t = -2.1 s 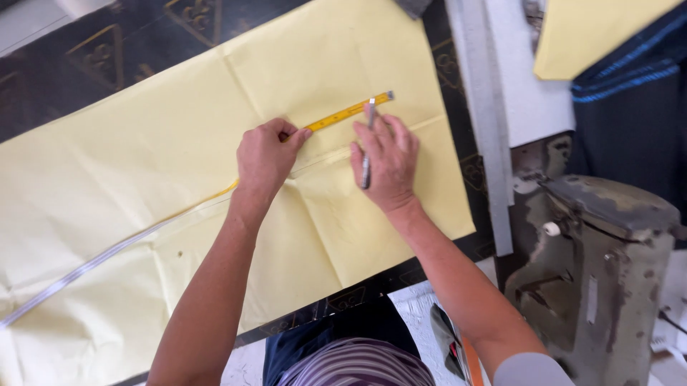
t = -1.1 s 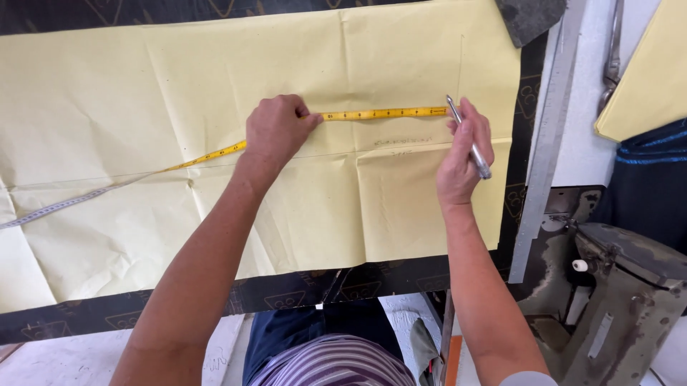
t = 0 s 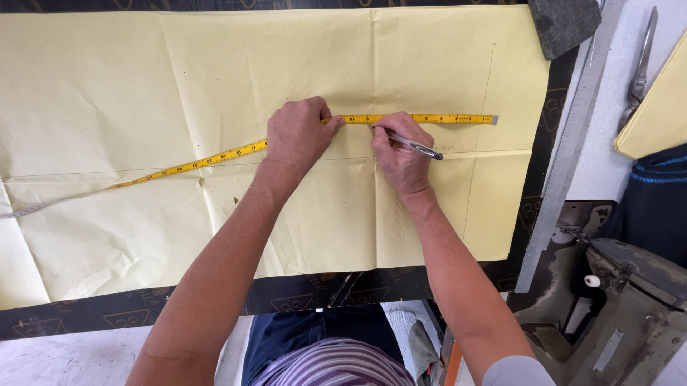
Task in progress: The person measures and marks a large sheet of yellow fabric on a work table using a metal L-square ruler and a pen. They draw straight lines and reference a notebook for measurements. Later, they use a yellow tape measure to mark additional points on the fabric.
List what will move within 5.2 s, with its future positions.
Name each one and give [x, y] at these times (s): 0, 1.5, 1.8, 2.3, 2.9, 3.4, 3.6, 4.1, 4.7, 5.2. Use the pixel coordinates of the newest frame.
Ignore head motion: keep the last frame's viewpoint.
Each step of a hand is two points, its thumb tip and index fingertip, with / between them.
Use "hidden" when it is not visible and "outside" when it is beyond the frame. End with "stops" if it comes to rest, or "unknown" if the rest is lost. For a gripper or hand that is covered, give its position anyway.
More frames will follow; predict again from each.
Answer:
yellow tape measure: [234, 153] [143, 132] [140, 130] [139, 130] [145, 125] [129, 127] [129, 127] [145, 123] stops
silver pen: [409, 144] [362, 169] [359, 171] [361, 169] [352, 170] [188, 184] [215, 186] [265, 156] [210, 150] [210, 150]
left hand: [341, 121]/[325, 127] [127, 133]/[123, 133] [127, 132]/[123, 134] [124, 131]/[122, 139] [125, 131]/[123, 139] [127, 127]/[121, 138] [127, 128]/[122, 137] [131, 126]/[124, 135] [132, 124]/[125, 132] [134, 124]/[126, 130]
right hand: [378, 123]/[375, 127] [353, 143]/[350, 138] [350, 143]/[347, 138] [352, 145]/[347, 138] [334, 127]/[328, 110] [163, 156]/[156, 135] [187, 156]/[187, 135] [231, 133]/[228, 120] [173, 132]/[168, 132] [178, 133]/[171, 133]

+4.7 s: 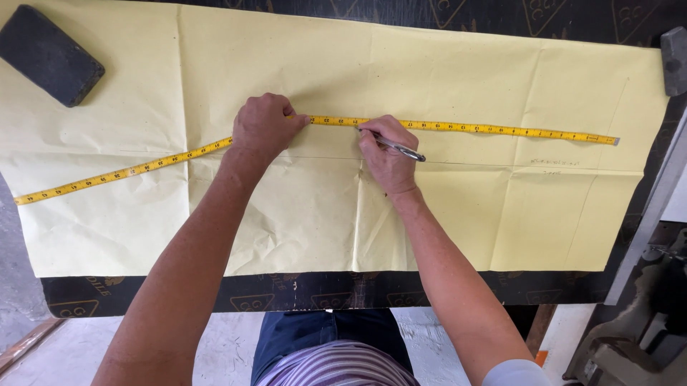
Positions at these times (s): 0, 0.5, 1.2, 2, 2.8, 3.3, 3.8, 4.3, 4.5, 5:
yellow tape measure: [311, 120] [312, 121] [335, 124] [328, 128] [275, 122] [275, 119] [249, 115] [237, 114] stops
silver pen: [395, 147] [392, 148] [380, 176] [347, 171] [351, 171] [338, 159] [162, 123] [159, 129] [158, 130] [110, 128]
left hand: [304, 119]/[292, 126] [306, 120]/[294, 124] [309, 122]/[291, 134] [304, 123]/[290, 142] [100, 120]/[99, 119] [118, 115]/[111, 119] [116, 113]/[107, 121] stops
right hand: [363, 129]/[359, 129] [363, 130]/[358, 129] [371, 139]/[370, 128] [341, 153]/[339, 141] [340, 147]/[343, 138] [329, 129]/[327, 116] [125, 112]/[118, 107] [127, 116]/[119, 115] [128, 115]/[120, 115] [75, 111]/[65, 111]

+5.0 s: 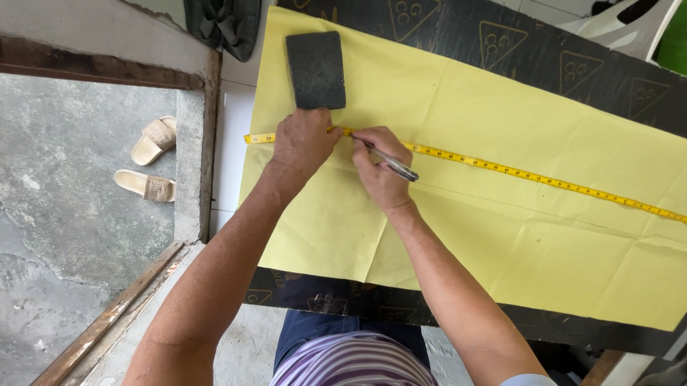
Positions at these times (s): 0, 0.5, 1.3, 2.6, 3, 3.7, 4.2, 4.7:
yellow tape measure: [459, 158] [456, 159] [453, 157] [455, 151] [535, 177] [578, 270] [590, 276] [599, 279]
silver pen: [389, 160] [377, 172] [377, 158] [641, 278] outside outside outside outside
left hand: [337, 133]/[325, 134] [337, 131]/[326, 133] [335, 128]/[325, 133] [319, 120]/[298, 109] [606, 212]/[614, 200] [600, 268]/[583, 262] [601, 271]/[584, 265] [601, 270]/[588, 268]
right hand: [359, 139]/[352, 137] [356, 143]/[352, 135] [351, 138]/[347, 138] [636, 273]/[625, 276] outside outside stops

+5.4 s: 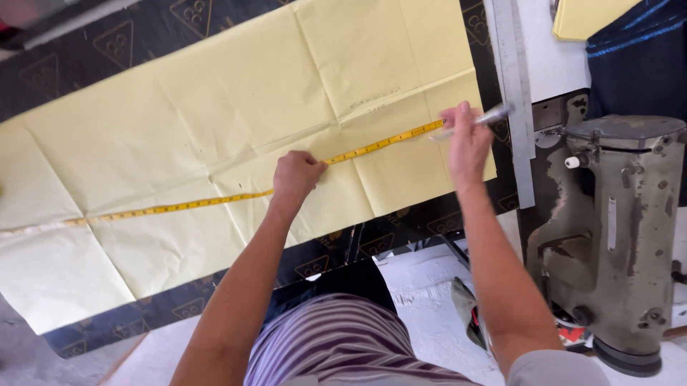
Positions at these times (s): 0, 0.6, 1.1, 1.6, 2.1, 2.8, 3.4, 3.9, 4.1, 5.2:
yellow tape measure: [236, 197] [234, 198] [233, 196] [224, 199] [206, 206] [194, 205] [187, 209] [190, 206] stops
silver pen: [472, 121] [378, 163] [376, 163] [354, 193] [351, 194] [344, 193] [342, 192] [245, 209] [224, 217] [236, 208]
left hand: [322, 168]/[319, 170] [325, 164]/[321, 164] [326, 165]/[322, 165] [327, 163]/[323, 165] [277, 179]/[277, 180] [188, 210]/[190, 208] stops
right hand: [459, 109]/[439, 120] [350, 161]/[346, 157] [350, 161]/[345, 158] [339, 167]/[330, 158] [340, 172]/[333, 163] [332, 174]/[329, 166] [332, 173]/[323, 163] [218, 200]/[214, 190] [201, 212]/[195, 204] [213, 207]/[208, 206]

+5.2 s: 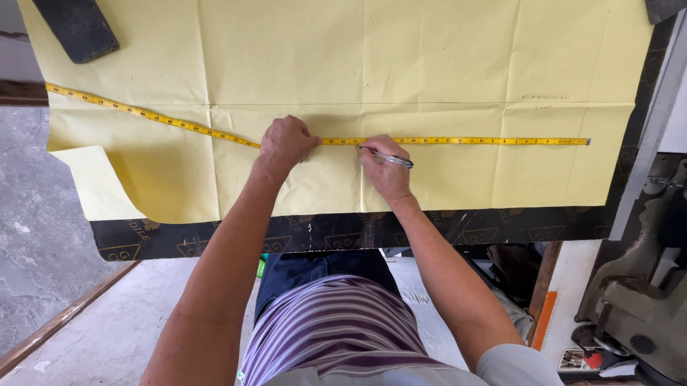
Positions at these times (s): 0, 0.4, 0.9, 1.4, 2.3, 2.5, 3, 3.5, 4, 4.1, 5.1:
yellow tape measure: [320, 142] [320, 142] [321, 143] [324, 144] [274, 140] [272, 143] [271, 139] [268, 139] [268, 139] [266, 139] [238, 252]
silver pen: [388, 157] [386, 156] [392, 164] [346, 188] [344, 178] [341, 169] [193, 157] [195, 158] [163, 157] [162, 157] [226, 240]
left hand: [314, 142]/[311, 146] [314, 142]/[310, 146] [317, 142]/[311, 144] [321, 140]/[309, 140] [123, 143]/[123, 143] [123, 143]/[124, 142] [119, 141]/[120, 143] [119, 141]/[119, 143] [122, 141]/[122, 141] [121, 140]/[121, 141] [96, 194]/[97, 192]
right hand: [361, 148]/[358, 146] [361, 148]/[359, 147] [360, 156]/[358, 162] [342, 162]/[336, 148] [339, 162]/[338, 150] [336, 150]/[334, 140] [168, 144]/[162, 138] [170, 146]/[166, 143] [138, 145]/[131, 142] [137, 145]/[130, 141] [218, 251]/[223, 260]

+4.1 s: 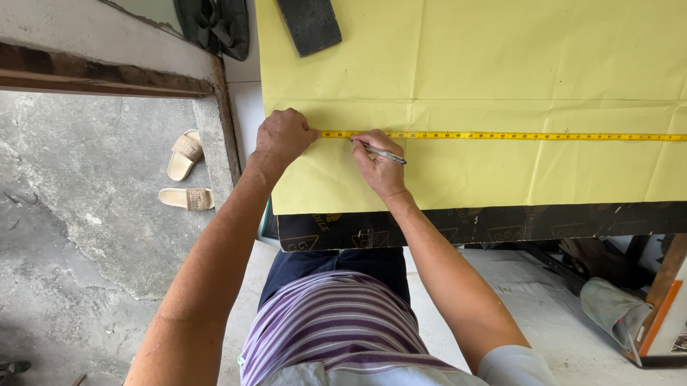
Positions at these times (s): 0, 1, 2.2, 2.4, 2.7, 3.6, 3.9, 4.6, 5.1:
yellow tape measure: [470, 135] [451, 235] [641, 289] [682, 301] [636, 282] [625, 266] [607, 274] outside outside
silver pen: [380, 152] [446, 233] outside outside outside outside [680, 312] outside outside
left hand: [314, 135]/[309, 136] [341, 188]/[332, 187] [535, 215]/[531, 226] [606, 298]/[586, 285] outside/[674, 193] outside outside outside outside
right hand: [355, 141]/[350, 137] [441, 243]/[439, 251] outside outside outside outside [680, 315]/[677, 313] outside outside

